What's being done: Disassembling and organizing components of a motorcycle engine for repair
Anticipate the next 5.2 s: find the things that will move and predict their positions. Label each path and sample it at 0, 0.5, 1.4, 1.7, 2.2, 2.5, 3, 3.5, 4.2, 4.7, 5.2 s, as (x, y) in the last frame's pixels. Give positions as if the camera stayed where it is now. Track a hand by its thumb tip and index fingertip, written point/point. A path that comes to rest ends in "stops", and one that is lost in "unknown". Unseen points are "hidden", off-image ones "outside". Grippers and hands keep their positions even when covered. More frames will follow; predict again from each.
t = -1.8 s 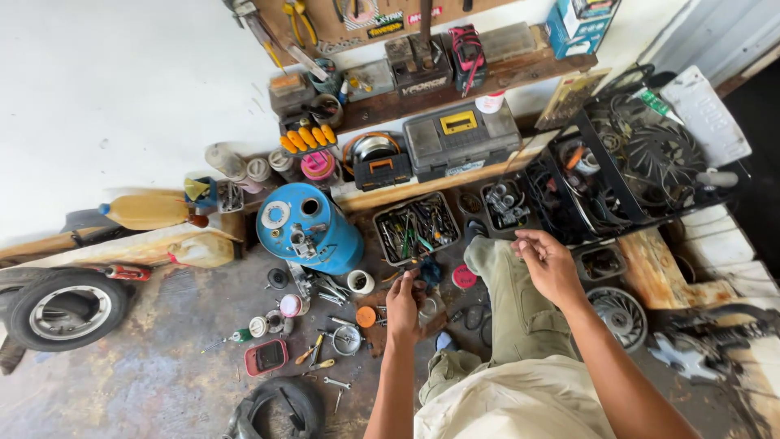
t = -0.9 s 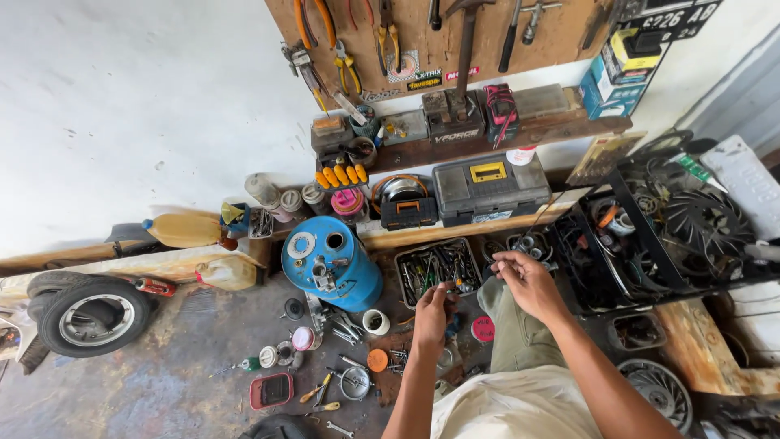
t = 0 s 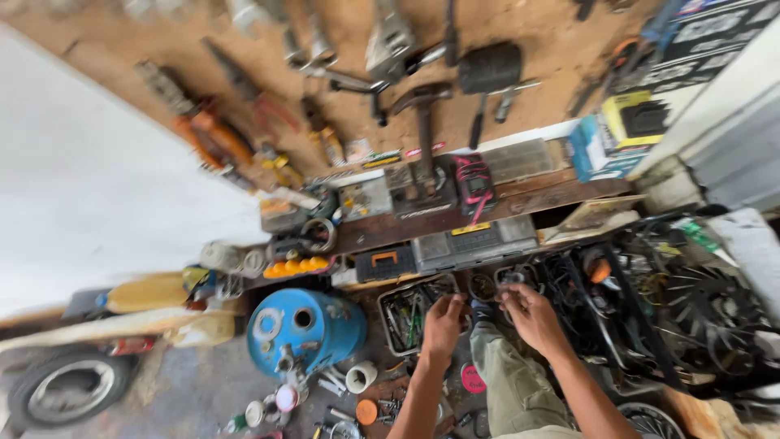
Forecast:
clear plastic compartment box: (517, 161) (517, 161) (517, 161) (517, 161) (524, 181) (522, 181) (521, 186) (528, 190) (526, 247) (441, 358) (419, 395)
left hand: (457, 299)/(466, 299) (493, 232)/(500, 239) (492, 235)/(498, 240) (492, 232)/(499, 238) (513, 224)/(511, 224) (524, 224)/(518, 204) (511, 202)/(508, 184) (515, 194)/(509, 180) (484, 259)/(456, 245) (379, 402)/(408, 370) outside/(367, 417)
right hand: (506, 299)/(499, 293) (519, 192)/(515, 192) (521, 168)/(522, 178) (522, 162)/(521, 173) (535, 173)/(539, 179) (538, 180)/(535, 184) (526, 194)/(537, 198) (541, 191)/(549, 192) (550, 258)/(560, 252) (466, 364)/(469, 351) (437, 403)/(438, 388)

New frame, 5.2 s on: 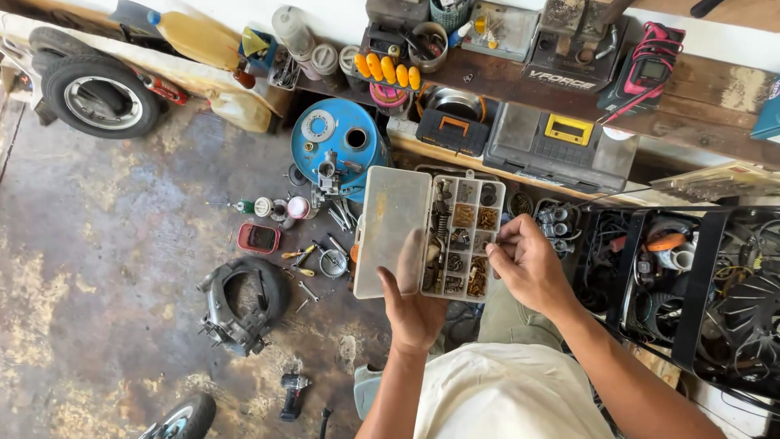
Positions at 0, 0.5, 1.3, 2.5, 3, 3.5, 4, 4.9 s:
right hand: (490, 252)/(498, 239) (487, 250)/(495, 237) (486, 234)/(487, 192) (491, 235)/(485, 208) (508, 233)/(498, 200) (499, 252)/(492, 232) (498, 249)/(497, 239) (505, 245)/(504, 241)

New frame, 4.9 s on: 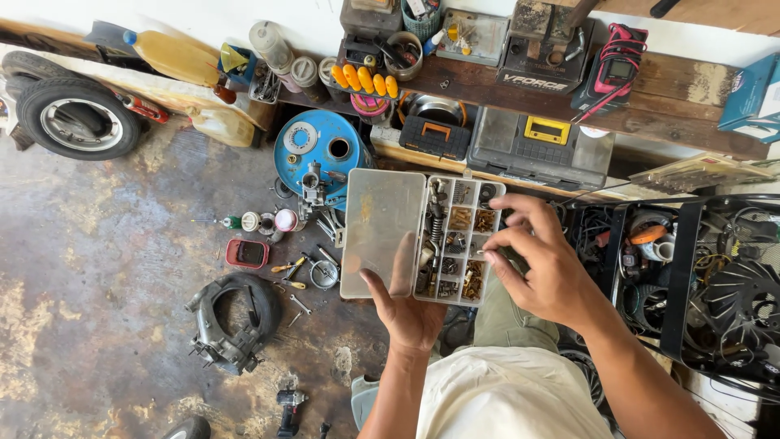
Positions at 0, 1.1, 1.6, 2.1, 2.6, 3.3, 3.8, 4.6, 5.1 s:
right hand: (489, 253)/(489, 250) (495, 262)/(493, 253) (506, 231)/(502, 212) (499, 226)/(497, 196) (498, 226)/(502, 192) (501, 226)/(503, 191) (503, 224)/(506, 194) (496, 222)/(501, 194) (491, 225)/(497, 200)

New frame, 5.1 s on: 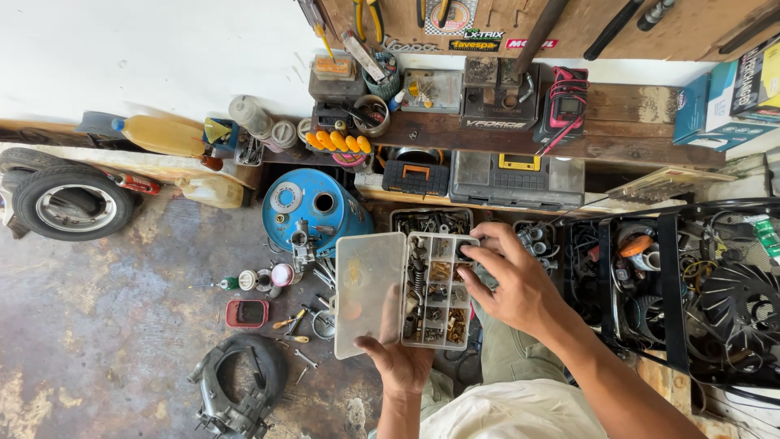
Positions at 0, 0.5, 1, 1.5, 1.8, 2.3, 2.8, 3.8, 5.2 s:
clear plastic compartment box: (438, 290) (435, 293) (435, 293) (429, 292) (429, 291) (432, 290) (430, 282) (417, 269) (442, 252)
left hand: (355, 342)/(400, 286) (355, 347)/(397, 291) (356, 352)/(397, 294) (354, 353)/(392, 295) (351, 353)/(391, 296) (359, 343)/(389, 283) (424, 312)/(408, 274) (412, 290)/(421, 283) (422, 268)/(435, 257)
right hand: (464, 274)/(464, 249) (467, 272)/(466, 258) (465, 272)/(457, 245) (465, 273)/(468, 264) (465, 275)/(468, 264) (463, 258)/(470, 236) (458, 260)/(454, 230) (435, 259)/(443, 249) (463, 265)/(456, 255)

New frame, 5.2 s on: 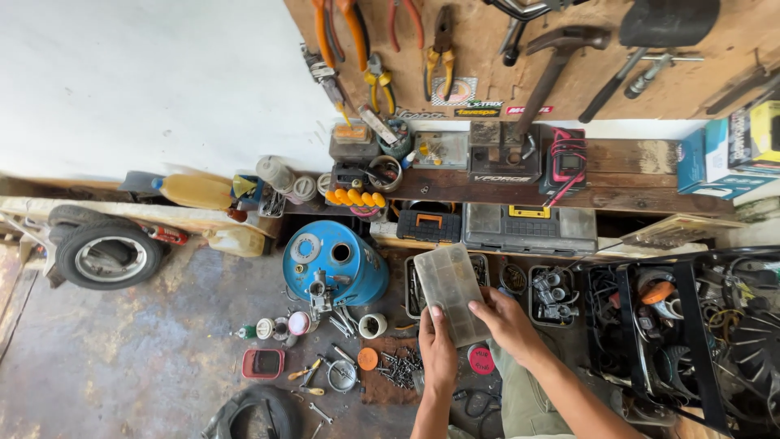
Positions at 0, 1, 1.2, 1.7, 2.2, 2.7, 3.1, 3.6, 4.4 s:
clear plastic compartment box: (452, 295) (632, 190) (628, 183) (608, 183) stops
left hand: (434, 311)/(446, 300) (528, 266)/(534, 268) (514, 272)/(518, 274) (485, 301)/(488, 298) (407, 322)/(448, 312) (382, 391)/(404, 379) (331, 421)/(348, 408) (350, 421)/(368, 416) (389, 385)/(405, 382)
right hand: (473, 308)/(466, 298) (628, 207)/(631, 210) (614, 204)/(621, 207) (618, 216)/(623, 207) (431, 358)/(416, 330) (442, 352)/(440, 335) (424, 380)/(423, 365) (422, 380)/(419, 364) (435, 385)/(430, 370)

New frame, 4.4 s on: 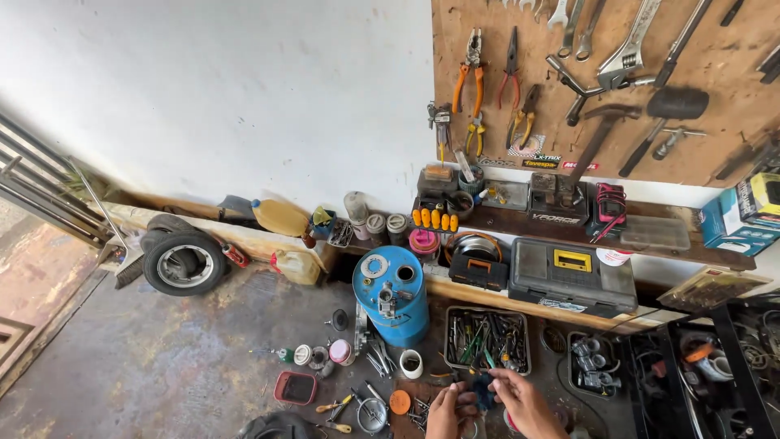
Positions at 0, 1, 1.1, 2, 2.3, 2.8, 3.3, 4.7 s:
left hand: (450, 385)/(464, 387) outside outside outside outside outside outside outside
right hand: (498, 386)/(492, 375) outside outside outside outside outside outside outside

